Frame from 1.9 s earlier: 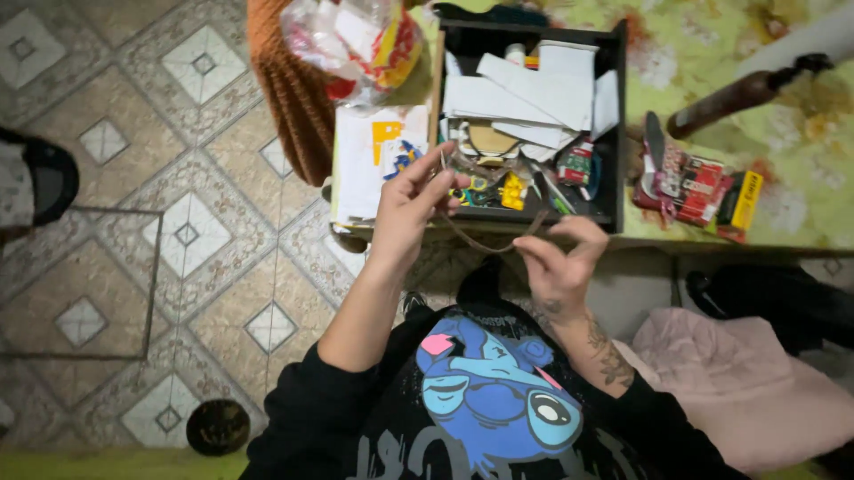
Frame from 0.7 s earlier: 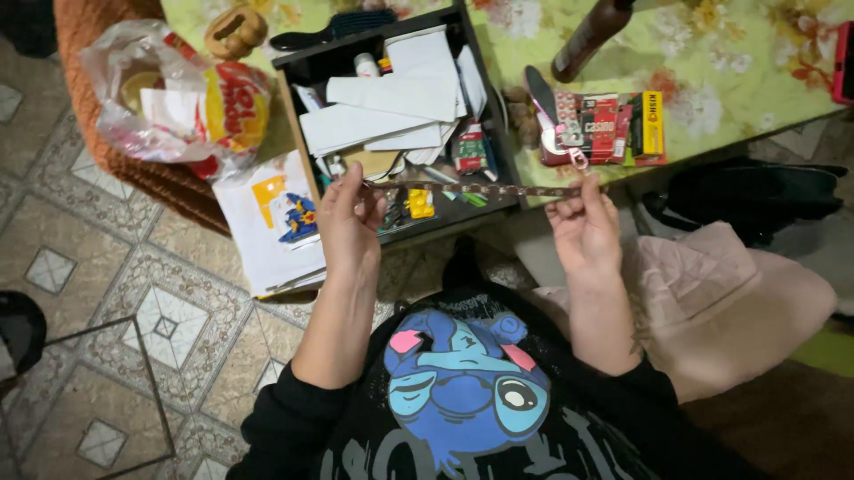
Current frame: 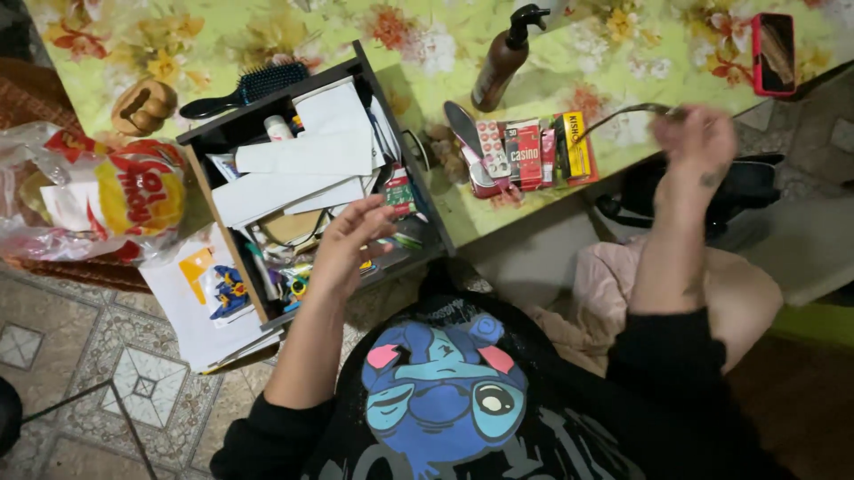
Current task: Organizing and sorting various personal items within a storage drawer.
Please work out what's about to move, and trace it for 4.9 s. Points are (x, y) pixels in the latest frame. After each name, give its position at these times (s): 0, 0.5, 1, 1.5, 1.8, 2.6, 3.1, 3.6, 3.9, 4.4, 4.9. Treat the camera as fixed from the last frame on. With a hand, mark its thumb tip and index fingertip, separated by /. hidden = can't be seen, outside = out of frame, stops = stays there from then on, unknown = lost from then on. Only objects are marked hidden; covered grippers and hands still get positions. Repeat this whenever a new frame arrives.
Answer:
brown patterned strap: (627, 109) (657, 55) stops
small red retail package: (398, 191) (398, 191) (398, 191) (398, 191) (398, 191) (398, 191) (398, 191) (359, 204) (317, 225) (290, 260) (286, 254)
round grey disc with a short handle: hidden hidden hidden hidden hidden (411, 189) (425, 201) (407, 203) stops
left hand: (377, 215)/(380, 201) (350, 222)/(351, 211) (374, 222)/(357, 224) (373, 210)/(353, 224) (373, 211)/(353, 221) (414, 256)/(406, 247) (392, 214)/(349, 212) (382, 236)/(349, 236) (338, 259)/(323, 228) (320, 263)/(287, 231) (313, 265)/(281, 225)
right hand: (700, 108)/(691, 112) (717, 86)/(718, 72) (472, 174)/(470, 165) (412, 235)/(413, 227) (400, 245)/(400, 238) (438, 218)/(432, 218) (455, 224)/(451, 217) (437, 219)/(439, 209) (383, 241)/(382, 234) (388, 214)/(396, 209) (413, 220)/(416, 213)

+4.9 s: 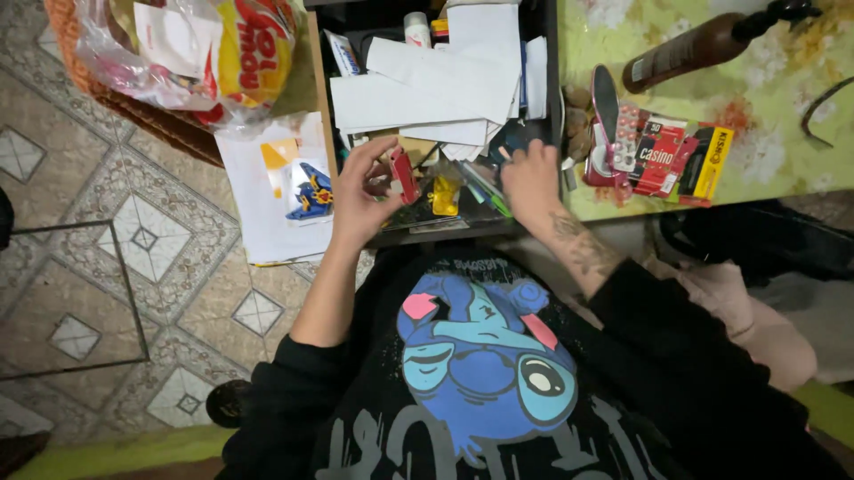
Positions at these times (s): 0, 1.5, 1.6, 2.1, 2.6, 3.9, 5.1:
small red retail package: (399, 175) (334, 137) (340, 130) (404, 132) (447, 172) (510, 173) (523, 184)
short white stick: hidden (563, 168) (563, 168) (563, 168) hidden (567, 179) (540, 197)
left hand: (409, 193)/(394, 141) (347, 172)/(317, 130) (350, 167)/(323, 124) (384, 163)/(369, 118) (419, 193)/(406, 147) (461, 195)/(469, 150) (482, 208)/(493, 158)
right hand: (508, 179)/(512, 172) (627, 284)/(628, 284) (622, 313)/(623, 313) (610, 319)/(623, 316) (537, 150)/(547, 145) (573, 185)/(588, 167) (536, 209)/(552, 193)

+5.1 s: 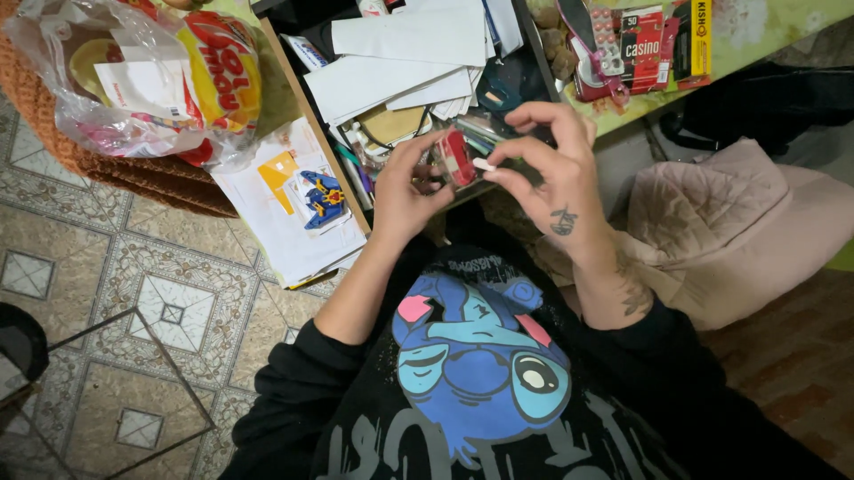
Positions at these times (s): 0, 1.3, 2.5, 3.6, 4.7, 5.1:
small red retail package: (454, 159) (457, 166) (467, 170) (425, 140) (398, 172) (406, 160)
teal plastic piece: (503, 88) (503, 88) (503, 88) (503, 88) (595, 55) (562, 22)
short white stick: (484, 165) (474, 189) hidden hidden hidden hidden
left hand: (450, 187)/(444, 133) (458, 190)/(449, 131) (449, 188)/(449, 133) (423, 162)/(412, 112) (413, 185)/(387, 142) (418, 176)/(398, 126)
right hand: (488, 177)/(498, 157) (475, 197)/(484, 180) (488, 164)/(484, 143) (614, 259)/(625, 250) (605, 85)/(604, 84) (514, 106)/(516, 98)

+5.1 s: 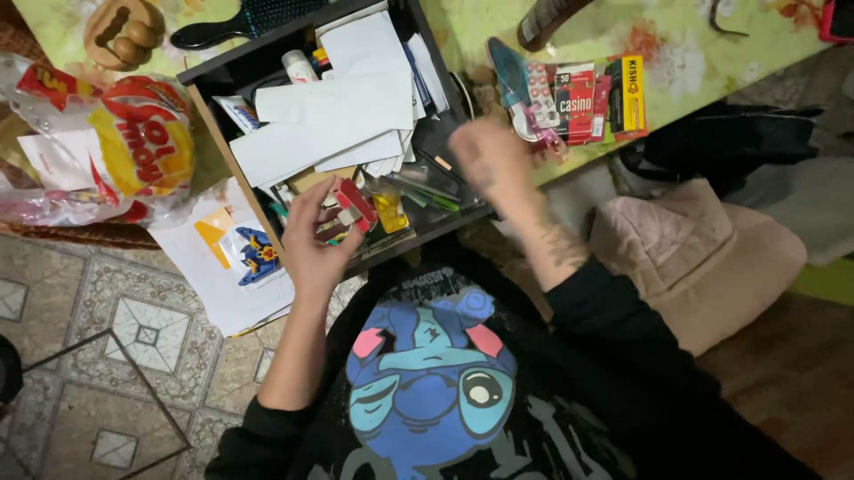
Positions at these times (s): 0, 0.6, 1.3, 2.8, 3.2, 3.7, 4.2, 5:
small red retail package: (347, 209) (343, 210) (356, 204) (331, 216) (327, 241) (318, 249) (320, 239) (297, 256)
short beige stick: (443, 164) (443, 164) (443, 164) (332, 272) (336, 242) hidden hidden hidden
left hand: (361, 223)/(335, 177) (360, 225)/(329, 183) (367, 224)/(341, 176) (342, 242)/(314, 196) (346, 252)/(321, 207) (357, 249)/(329, 200) (355, 245)/(323, 198) (312, 286)/(285, 246)
right hand: (458, 144)/(460, 136) (419, 167)/(425, 167) (577, 258)/(578, 255) (349, 292)/(347, 279) (349, 244)/(348, 233) (337, 252)/(317, 240) (350, 249)/(332, 228) (365, 144)/(348, 99)

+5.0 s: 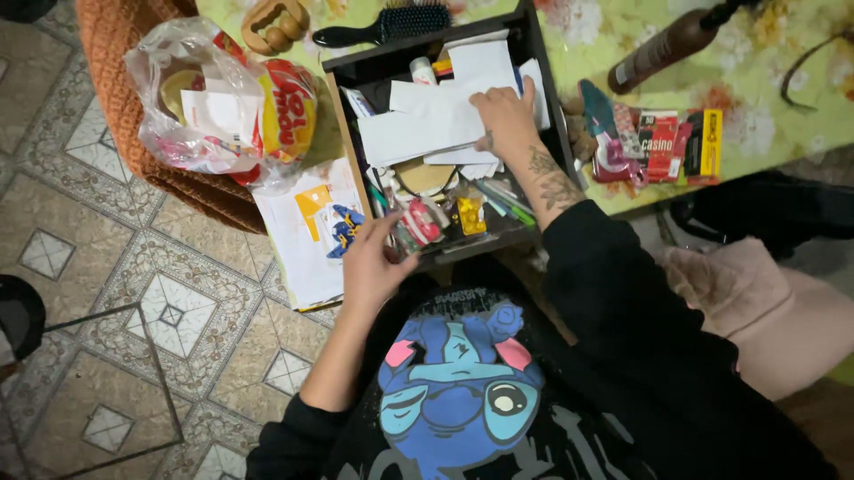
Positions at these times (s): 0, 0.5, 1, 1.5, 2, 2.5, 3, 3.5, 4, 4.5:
small red retail package: (420, 223) (507, 215) (654, 156) (555, 191) (563, 181) (588, 171) stops
long silver nail file: hidden hidden hidden hidden hidden hidden (473, 194) (442, 188) (463, 189) (446, 181)
clear plastic sleeve: hidden hidden hidden (474, 211) (472, 206) (470, 199) (467, 191) (438, 199) (457, 205) (453, 201)
left hand: (416, 257)/(401, 216) (476, 257)/(499, 234) (473, 217)/(473, 200) (450, 248)/(450, 233) (465, 219)/(480, 200) (478, 223)/(488, 210) (460, 185)/(460, 173) (432, 189)/(435, 174) (458, 193)/(459, 178) (440, 179)/(444, 167)
right hand: (478, 144)/(474, 102) (516, 240)/(495, 187) (641, 169)/(647, 153) (556, 210)/(564, 194) (544, 220)/(566, 182) (563, 204)/(581, 176) (531, 200)/(538, 184) (494, 219)/(495, 188) (475, 191)/(472, 177) (555, 174)/(555, 170)

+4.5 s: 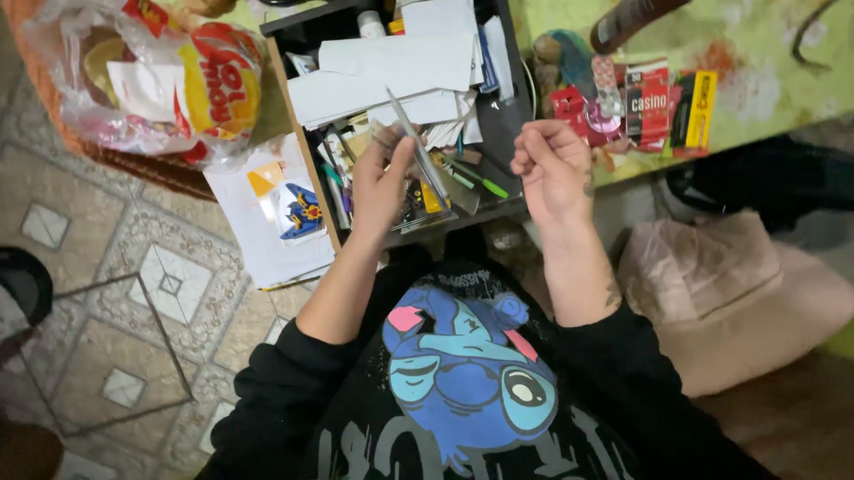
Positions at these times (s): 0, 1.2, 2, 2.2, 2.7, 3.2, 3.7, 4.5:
long silver nail file: (416, 144) (433, 121) (584, 52) (568, 131) (425, 98) (177, 15) (186, 64) hidden
clear plastic sleeve: (424, 167) (432, 139) (359, 120) (373, 104) (380, 126) outside (109, 89) (109, 89)
green-handled tool: (492, 188) (492, 188) (492, 188) (492, 188) hidden hidden hidden (488, 168)
clear plastic bag with red and yellow print: (149, 83) (149, 83) (149, 83) (149, 83) (149, 83) (166, 83) (175, 84) (158, 74)
left hand: (409, 142)/(413, 129) (425, 123)/(424, 115) (325, 119)/(306, 92) (354, 119)/(341, 96) (376, 141)/(368, 112) (130, 89)/(49, 100) (131, 106)/(58, 87) (430, 209)/(430, 194)
right hand: (533, 133)/(533, 129) (455, 157)/(465, 119) (541, 59)/(549, 41) (534, 93)/(551, 75) (453, 147)/(431, 130) (172, 62)/(151, 39) (218, 11)/outside (494, 181)/(506, 163)

